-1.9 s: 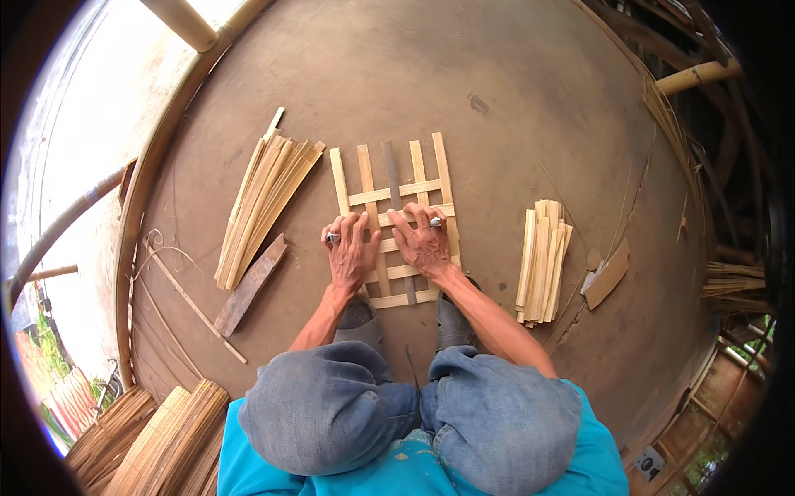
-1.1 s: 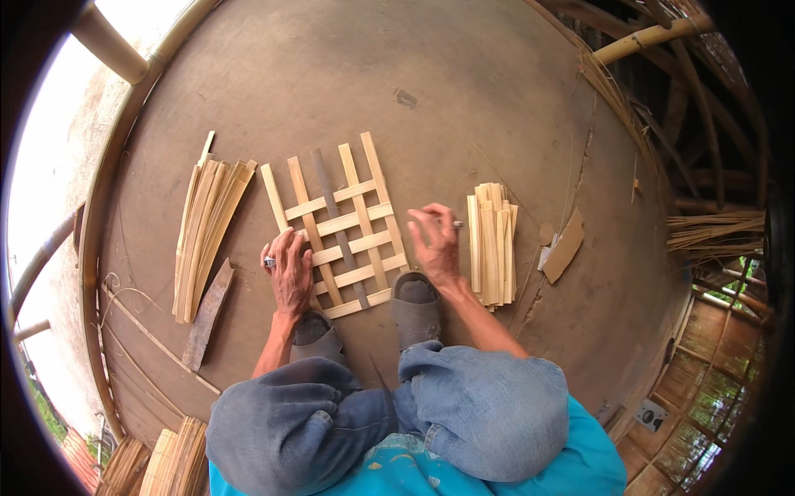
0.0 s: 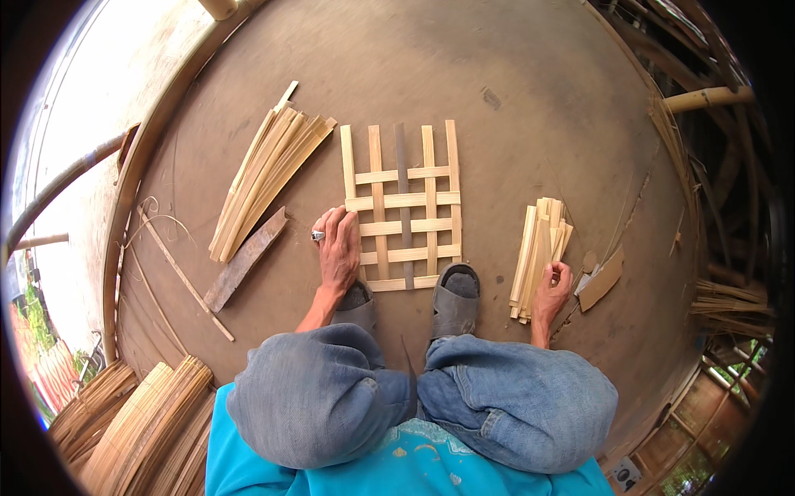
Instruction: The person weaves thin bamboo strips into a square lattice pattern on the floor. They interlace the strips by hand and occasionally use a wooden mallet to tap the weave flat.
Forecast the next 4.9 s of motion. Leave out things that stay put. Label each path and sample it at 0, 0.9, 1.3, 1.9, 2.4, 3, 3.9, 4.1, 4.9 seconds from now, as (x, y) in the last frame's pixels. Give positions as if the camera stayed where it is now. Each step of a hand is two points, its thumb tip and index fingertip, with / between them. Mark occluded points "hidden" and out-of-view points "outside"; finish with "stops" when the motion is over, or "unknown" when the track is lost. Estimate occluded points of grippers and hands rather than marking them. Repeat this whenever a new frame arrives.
short bamboo strip: (551, 248) (446, 264) (445, 243) (450, 188) (493, 204) (497, 219) stops
left hand: (351, 231)/(352, 213) (348, 230)/(352, 212) (349, 230)/(352, 213) (348, 230)/(351, 213) (351, 230)/(352, 211) (387, 299)/(374, 249) (388, 294)/(371, 253) (388, 293)/(370, 253) (391, 297)/(381, 251)
right hand: (550, 266)/(553, 266) (459, 274)/(459, 269) (456, 252)/(456, 248) (463, 199)/(463, 195) (497, 209)/(499, 208) (412, 292)/(403, 250) (404, 295)/(399, 251) (404, 295)/(400, 251) (434, 293)/(441, 245)

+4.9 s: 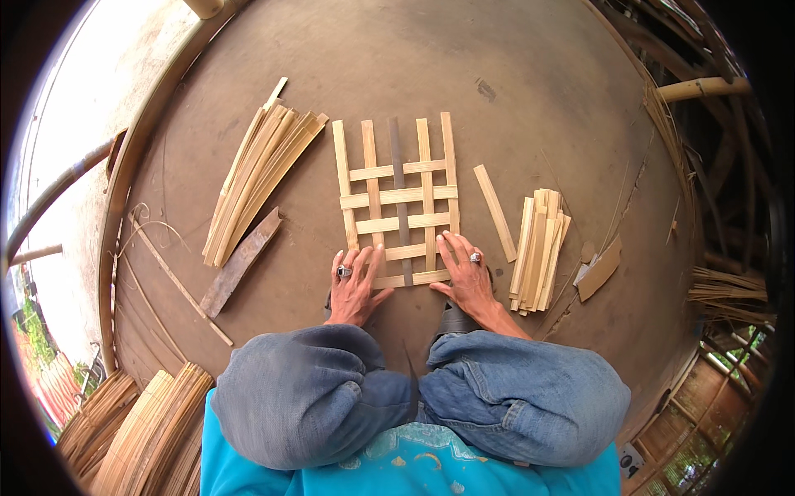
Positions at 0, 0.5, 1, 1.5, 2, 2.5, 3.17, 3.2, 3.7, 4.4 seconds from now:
left hand: (391, 293)/(380, 247) (393, 290)/(388, 251) (393, 291)/(390, 249) (394, 292)/(392, 251) (394, 292)/(391, 252) (393, 290)/(392, 252) (385, 282)/(368, 243) (381, 276)/(360, 238) (395, 265)/(368, 215) (393, 267)/(367, 220)
right hand: (434, 288)/(440, 240) (435, 287)/(438, 240) (434, 288)/(439, 241) (436, 289)/(440, 245) (435, 288)/(439, 244) (435, 289)/(439, 247) (427, 276)/(442, 234) (424, 271)/(441, 229) (402, 260)/(416, 212) (402, 267)/(414, 216)

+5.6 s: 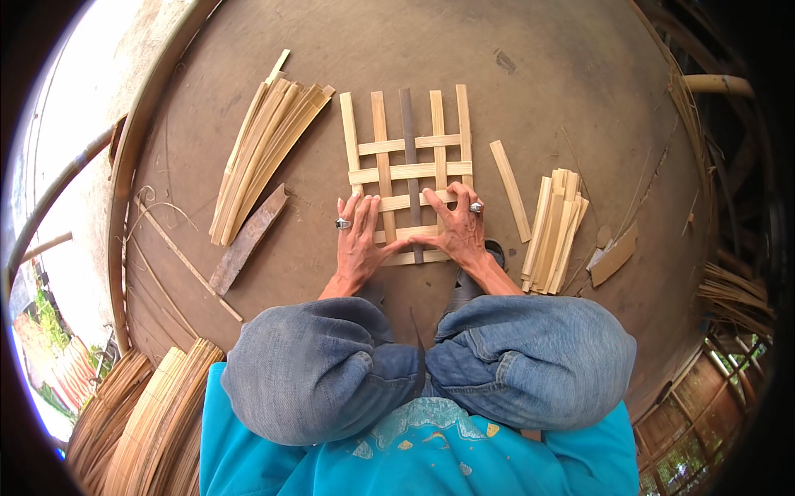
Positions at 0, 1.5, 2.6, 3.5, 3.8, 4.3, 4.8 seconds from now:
flat grey blade-shaped tapping tool: (248, 241) (259, 230) (520, 194) (491, 214) (490, 211) (508, 185) (581, 144)
left hand: (404, 242)/(376, 197) (245, 277)/(220, 257) (413, 219)/(394, 178) (394, 216)/(400, 198) (391, 212)/(400, 195) (391, 212)/(401, 196) (403, 221)/(405, 190)
right hand: (413, 242)/(426, 194) (436, 209)/(457, 172) (546, 245)/(546, 187) (523, 249)/(511, 203) (523, 248)/(514, 202) (531, 237)/(535, 189) (535, 175)/(544, 155)

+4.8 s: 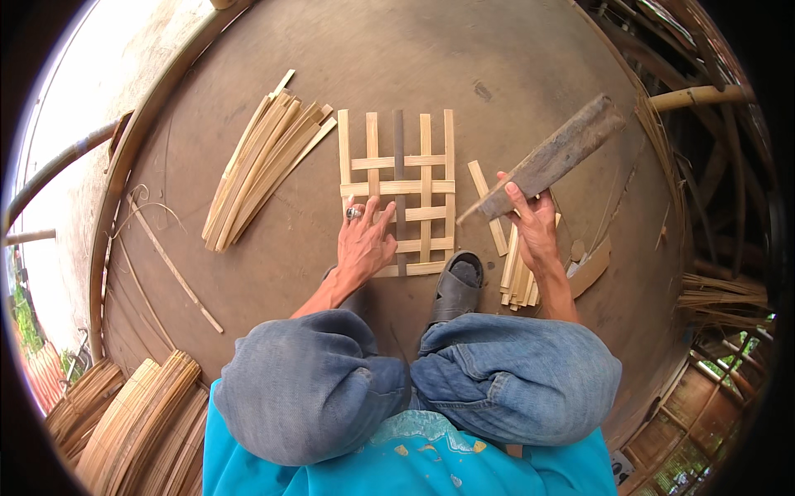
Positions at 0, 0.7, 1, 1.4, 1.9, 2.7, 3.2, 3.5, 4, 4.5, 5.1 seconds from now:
flat grey blade-shaped tapping tool: (553, 159) (511, 200) (506, 205) (506, 208) (515, 222) (527, 201) (520, 219) (514, 240) (488, 230) (496, 227) (496, 232)
left hand: (388, 236)/(392, 206) (403, 256)/(392, 206) stops
right hand: (511, 184)/(519, 169) (494, 196)/(497, 195) (482, 209)/(476, 230) (521, 221)/(518, 190) (534, 247)/(523, 203) (538, 241)/(545, 194) (528, 251)/(533, 207) (527, 269)/(521, 227) (504, 256)/(491, 211) (513, 257)/(505, 212) (515, 256)/(501, 213)

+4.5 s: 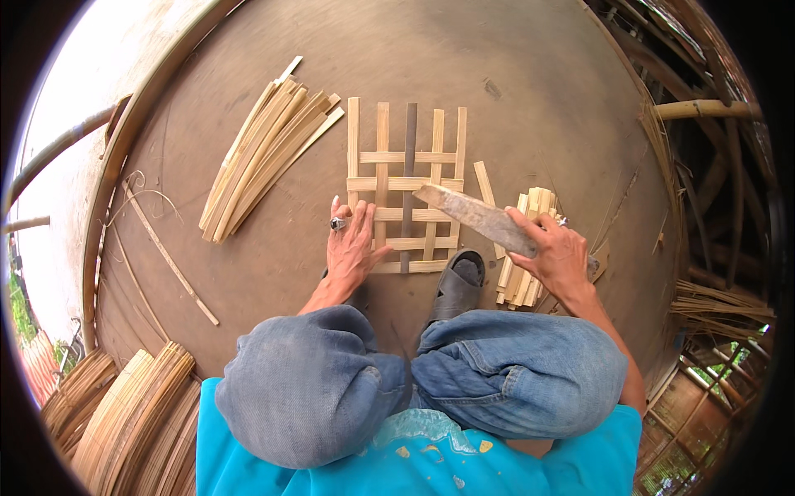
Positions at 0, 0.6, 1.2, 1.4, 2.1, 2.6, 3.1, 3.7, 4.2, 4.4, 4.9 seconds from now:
flat grey blade-shaped tapping tool: (499, 227) (499, 232) (481, 211) (476, 230) (475, 238) (472, 237) (476, 223) (507, 232) (513, 241) (522, 209) (519, 151)
left hand: (387, 252)/(369, 206) (389, 254)/(369, 206) (389, 253)/(375, 197) (388, 255)/(373, 198) (389, 255)/(373, 199) (389, 256)/(370, 202) (389, 254)/(371, 202) (389, 254)/(381, 206) (387, 252)/(387, 211) (385, 251)/(384, 212) (353, 201)/(364, 176)
right hand: (515, 258)/(510, 213) (517, 256)/(506, 214) (495, 247)/(489, 199) (492, 256)/(479, 212) (487, 263)/(474, 219) (486, 263)/(476, 218) (488, 259)/(478, 213) (517, 259)/(516, 213) (520, 269)/(518, 225) (521, 242)/(536, 201) (506, 165)/(531, 155)

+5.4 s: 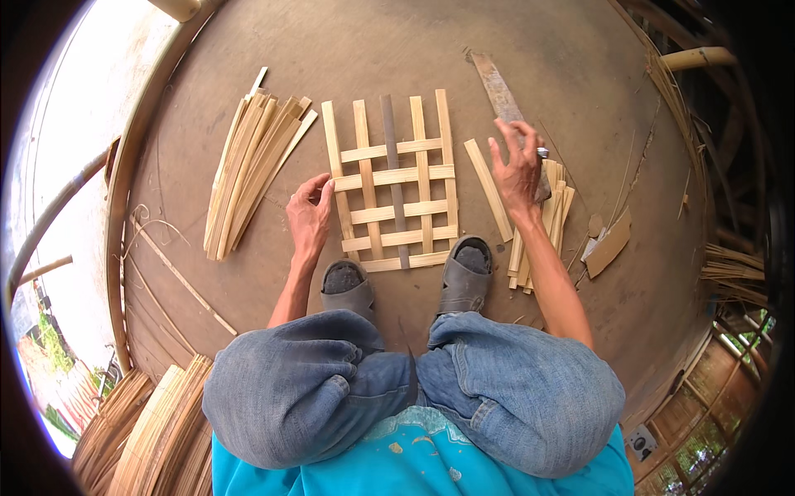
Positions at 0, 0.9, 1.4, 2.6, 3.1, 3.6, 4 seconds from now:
left hand: (332, 183)/(326, 177) (338, 175)/(338, 182) (348, 170)/(351, 176) (350, 180)/(360, 184) (351, 176)/(361, 179) (349, 176)/(361, 180) (329, 176)/(356, 176)
right hand: (488, 143)/(500, 124) (480, 182)/(479, 173) (426, 183)/(433, 167) (410, 186)/(433, 177) (409, 183)/(434, 176) (415, 179)/(432, 171) (455, 161)/(442, 161)

